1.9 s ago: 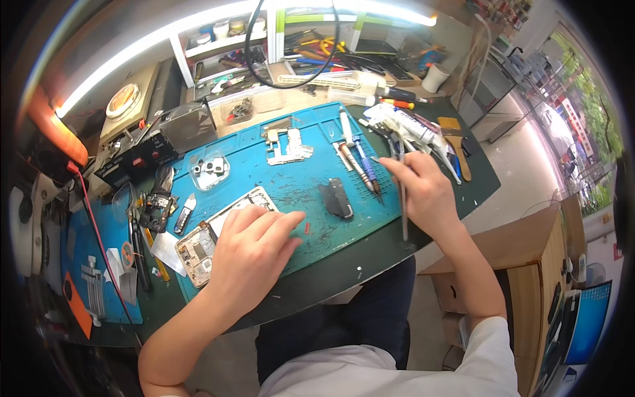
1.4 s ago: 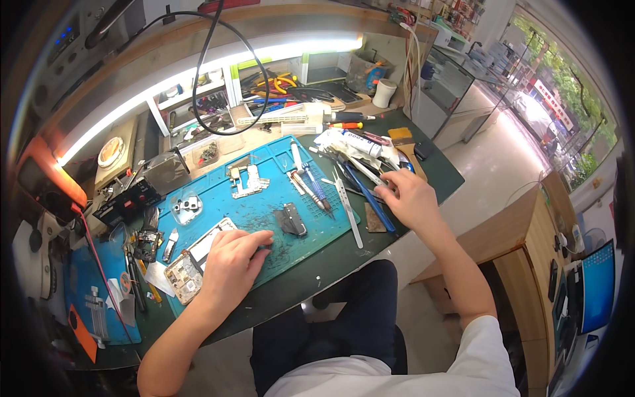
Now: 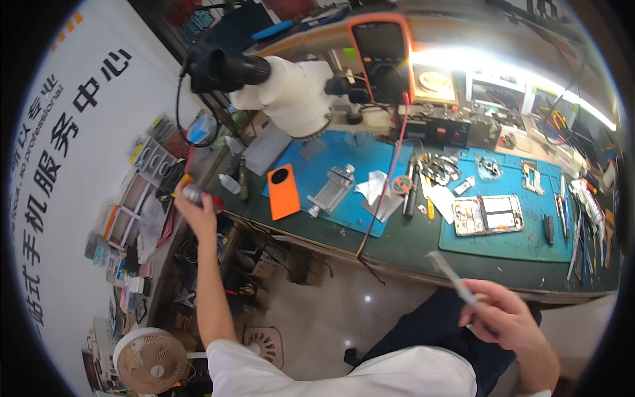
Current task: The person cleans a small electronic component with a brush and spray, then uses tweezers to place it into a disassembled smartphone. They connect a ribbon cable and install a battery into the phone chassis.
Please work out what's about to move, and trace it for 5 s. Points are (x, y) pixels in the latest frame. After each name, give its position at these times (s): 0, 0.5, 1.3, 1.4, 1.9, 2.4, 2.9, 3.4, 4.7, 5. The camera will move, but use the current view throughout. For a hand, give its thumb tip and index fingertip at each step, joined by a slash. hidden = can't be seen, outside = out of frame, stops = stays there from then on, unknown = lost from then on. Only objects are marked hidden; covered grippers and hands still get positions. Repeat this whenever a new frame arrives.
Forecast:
white and grey toothbrush: (460, 286) (422, 318) (425, 321) (423, 320) (363, 314) (455, 312) (554, 266) (547, 264) (545, 268) (554, 255)
spray can with red straw: (202, 199) (322, 329) (330, 325) (328, 325) (204, 205) (210, 188) (344, 172) hidden hidden hidden
left hand: (203, 197)/(180, 186) (334, 343)/(329, 332) (336, 336)/(339, 332) (335, 336)/(336, 331) (198, 192)/(174, 193) (209, 175)/(185, 177) (469, 281)/(475, 249) (508, 283)/(517, 247) (502, 277)/(518, 249) (502, 275)/(518, 248)
right hand: (479, 305)/(463, 281) (433, 323)/(416, 314) (437, 328)/(418, 317) (436, 327)/(419, 317) (381, 333)/(362, 314) (465, 333)/(463, 307) (558, 287)/(561, 265) (554, 283)/(555, 261) (562, 284)/(557, 256) (563, 282)/(558, 257)

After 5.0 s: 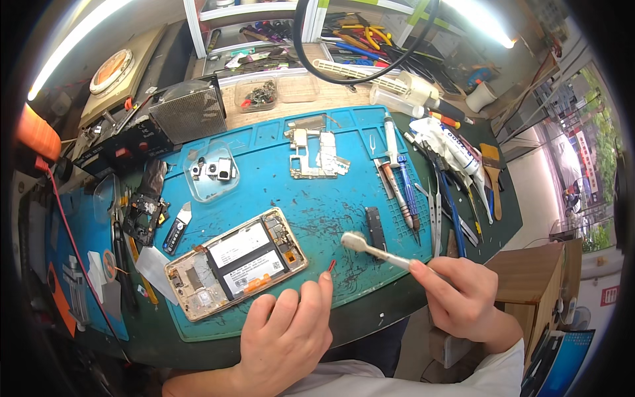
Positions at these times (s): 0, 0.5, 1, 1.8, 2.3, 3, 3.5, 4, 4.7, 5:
white and grey toothbrush: (401, 262) (385, 280) (393, 272) (387, 285) (402, 259) (386, 283) (403, 265) (385, 279) (386, 283) (386, 276)
right hand: (429, 292)/(408, 274) (428, 290)/(407, 270) (427, 290)/(408, 270) (430, 293)/(407, 277) (427, 292)/(406, 275) (427, 290)/(409, 272) (430, 292)/(409, 276) (426, 290)/(407, 271) (425, 296)/(402, 280) (418, 298)/(396, 281)

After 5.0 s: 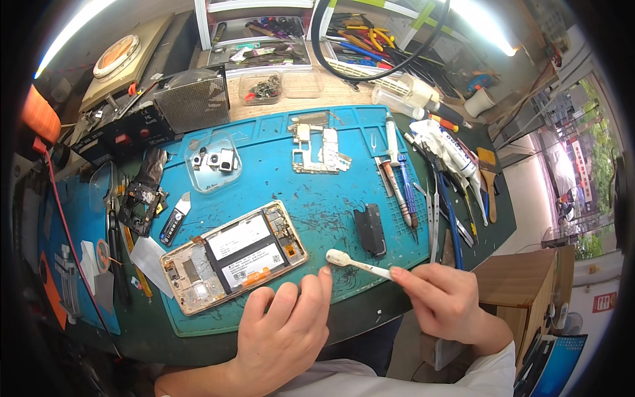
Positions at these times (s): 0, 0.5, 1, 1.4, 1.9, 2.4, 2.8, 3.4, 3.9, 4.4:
white and grey toothbrush: (383, 273) (383, 273) (382, 272) (397, 261) (417, 233) (323, 241) (381, 211) (421, 273) (420, 310) (428, 309)
tiny red and black component: hidden hidden hidden (330, 261) (329, 260) (331, 262) (342, 270) (350, 334) (360, 358) (369, 368)
left hand: (306, 319)/(320, 274) (305, 318)/(322, 273) (306, 318)/(320, 273) (305, 318)/(321, 271) (304, 318)/(319, 273) (306, 315)/(322, 271) (317, 303)/(316, 280) (328, 343)/(325, 338) (344, 362)/(338, 355) (350, 365)/(359, 376)
right hand: (414, 296)/(393, 278) (418, 289)/(397, 272) (416, 296)/(394, 279) (418, 290)/(399, 272) (415, 265)/(410, 236) (342, 262)/(334, 234) (350, 274)/(353, 230) (377, 337)/(378, 292) (381, 366)/(381, 323) (380, 369)/(386, 333)

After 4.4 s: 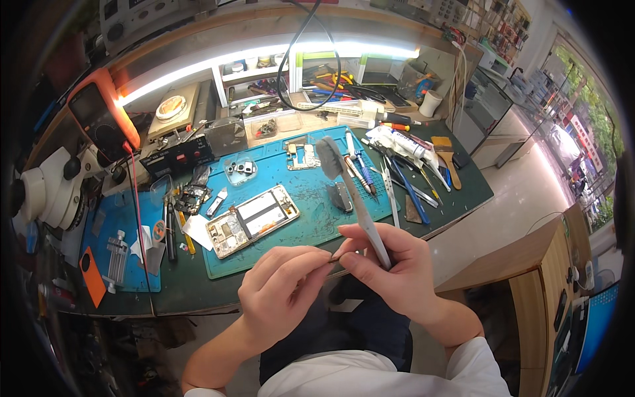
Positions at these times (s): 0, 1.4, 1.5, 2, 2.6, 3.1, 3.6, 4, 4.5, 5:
white and grey toothbrush: (359, 206) (324, 202) (314, 201) (299, 195) (344, 214) (347, 200) (341, 211) (340, 209) (403, 163) (384, 157)
long metal tweezers: (391, 194) (391, 194) (391, 194) (391, 194) (391, 194) (391, 194) (391, 194) (391, 194) (391, 194) (408, 202)
tiny red and black component: (334, 259) (325, 237) (319, 234) (319, 237) stops
left hand: (325, 266)/(323, 254) (306, 260)/(306, 243) (310, 268)/(309, 244) (316, 277)/(315, 246) (311, 282)/(315, 249) (308, 281)/(314, 248) (306, 278)/(315, 248) unknown
right hand: (343, 261)/(338, 228) (331, 235)/(327, 219) (326, 230)/(322, 215) (327, 235)/(321, 217) (393, 263)/(369, 243) (394, 261)/(370, 239) (394, 259)/(371, 238) (392, 259)/(370, 236) (430, 190)/(419, 170) (409, 211)/(404, 204)

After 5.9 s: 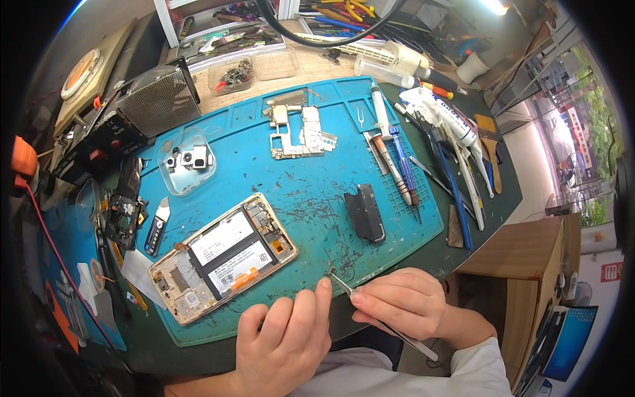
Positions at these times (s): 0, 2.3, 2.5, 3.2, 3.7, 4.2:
long metal tweezers: (387, 323) (388, 319) (388, 318) (415, 301) (369, 280) (444, 268)
right hand: (356, 312)/(355, 296) (357, 304)/(356, 288) (358, 302)/(357, 287) (373, 294)/(376, 273) (347, 271)/(341, 264) (414, 239)/(413, 230)

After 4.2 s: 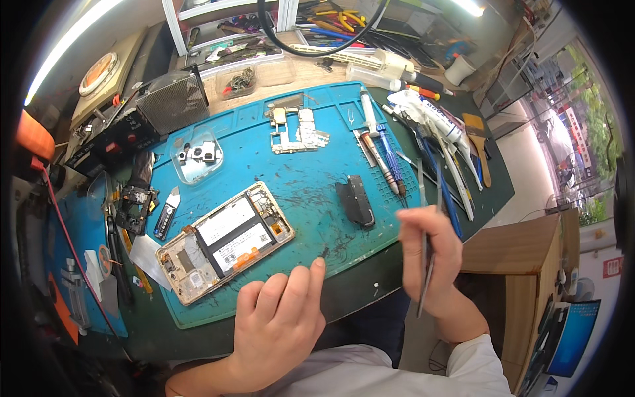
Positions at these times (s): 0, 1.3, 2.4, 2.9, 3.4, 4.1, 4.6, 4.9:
white and grey toothbrush: (457, 179) (453, 172) (356, 268) (226, 373) (218, 376) stops
long metal tweezers: (430, 248) (401, 191) stops
left hand: (299, 304)/(315, 267) (303, 265)/(302, 265) (121, 352)/(126, 350) unknown
right hand: (401, 224)/(399, 214) (438, 191)/(442, 178) (374, 290)/(354, 261) (258, 376)/(215, 360) (240, 379)/(211, 369) stops

